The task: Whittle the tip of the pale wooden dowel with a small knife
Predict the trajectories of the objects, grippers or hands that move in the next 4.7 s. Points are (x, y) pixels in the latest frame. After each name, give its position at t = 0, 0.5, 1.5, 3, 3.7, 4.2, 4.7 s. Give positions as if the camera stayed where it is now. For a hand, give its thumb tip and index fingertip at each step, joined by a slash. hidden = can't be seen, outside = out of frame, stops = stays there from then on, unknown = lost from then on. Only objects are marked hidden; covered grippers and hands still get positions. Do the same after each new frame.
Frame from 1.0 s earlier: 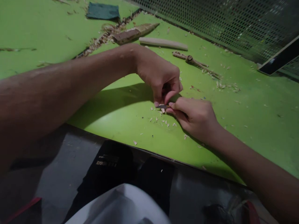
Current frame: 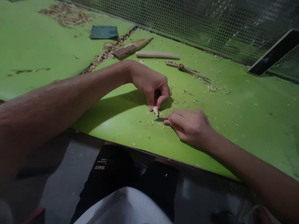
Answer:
small carving knife: (164, 119) (162, 110) (161, 111) (161, 107) (162, 112) (164, 113) (162, 107)
left hand: (159, 116)/(154, 107) (158, 113)/(157, 107) (162, 116)/(156, 107) (155, 110)/(157, 106) (161, 113)/(156, 107) (160, 114)/(156, 107) (158, 113)/(157, 106)
right hand: (165, 120)/(172, 125) (162, 112)/(167, 115) (162, 113)/(167, 117) (161, 109)/(166, 112) (162, 112)/(168, 116) (165, 114)/(171, 119) (162, 110)/(167, 112)

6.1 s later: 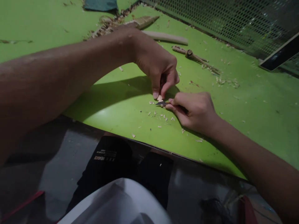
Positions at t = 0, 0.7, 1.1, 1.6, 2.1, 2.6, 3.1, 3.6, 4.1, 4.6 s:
pale wooden dowel with carved tip: (160, 98) (161, 99) (160, 100) (164, 103) (164, 101) (163, 103) (163, 103) (160, 100) (163, 100) (147, 40)
small carving knife: (166, 103) (167, 105) (170, 111) (174, 102) (170, 105) (169, 112) (174, 106) (175, 116) (181, 116) (187, 118)
left hand: (164, 103)/(161, 98) (163, 103)/(161, 100) (166, 104)/(162, 100) (169, 104)/(165, 104) (172, 103)/(166, 103) (169, 103)/(166, 103) (162, 101)/(163, 102) (163, 101)/(162, 100) (165, 101)/(163, 100) (165, 106)/(186, 109)
right hand: (166, 105)/(173, 110) (169, 106)/(175, 111) (171, 110)/(178, 117) (175, 104)/(175, 106) (171, 106)/(172, 108) (171, 111)/(174, 115) (175, 106)/(176, 110) (175, 115)/(177, 115) (176, 116)/(179, 117) (182, 118)/(176, 115)

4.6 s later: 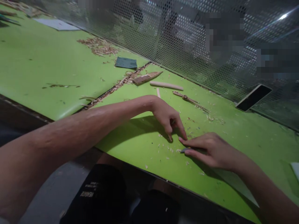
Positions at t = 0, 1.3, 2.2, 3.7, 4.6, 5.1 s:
small carving knife: (187, 150) (181, 145) (179, 142) (179, 141) (179, 138) (178, 138)
left hand: (171, 140)/(186, 142) (175, 139)/(177, 139) (179, 132)/(179, 136) (176, 130)/(182, 130) (176, 129)/(181, 129) (175, 130)/(183, 129)
right hand: (183, 150)/(178, 146) (180, 144)/(172, 130) (179, 142)/(171, 126) (180, 141)/(173, 124) (179, 140)/(172, 124) (179, 140)/(171, 126)

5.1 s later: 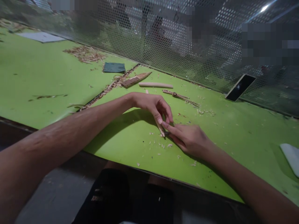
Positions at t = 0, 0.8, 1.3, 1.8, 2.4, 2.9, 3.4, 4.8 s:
small carving knife: (168, 134) (169, 132) (169, 132) (173, 130) (174, 130) (180, 123) stops
left hand: (162, 126)/(171, 124) (161, 132)/(168, 130) (168, 129)/(164, 128) (172, 119)/(170, 120) (172, 121)/(171, 120) (178, 126)/(198, 116) (180, 125)/(196, 117) (178, 128)/(189, 114)
right hand: (169, 136)/(160, 123) (169, 134)/(161, 122) (169, 132)/(162, 122) (174, 130)/(167, 116) (175, 132)/(179, 138) (179, 126)/(190, 126) (181, 121)/(192, 122) (180, 124)/(188, 121)

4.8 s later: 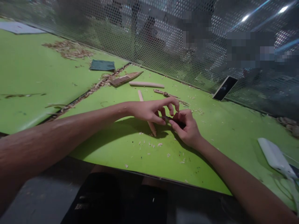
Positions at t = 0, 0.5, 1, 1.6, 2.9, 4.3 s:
small carving knife: (170, 119) (170, 119) (169, 121) (159, 131) (157, 131) (156, 133)
left hand: (167, 126)/(178, 112) (168, 126)/(179, 111) (153, 125)/(159, 120) (152, 128)/(154, 127) (150, 130)/(153, 128) (151, 131)/(151, 128)
right hand: (170, 122)/(177, 119) (169, 123)/(177, 120) (168, 125)/(168, 121) (161, 132)/(161, 136) (158, 133)/(159, 136) (159, 134)/(159, 140)

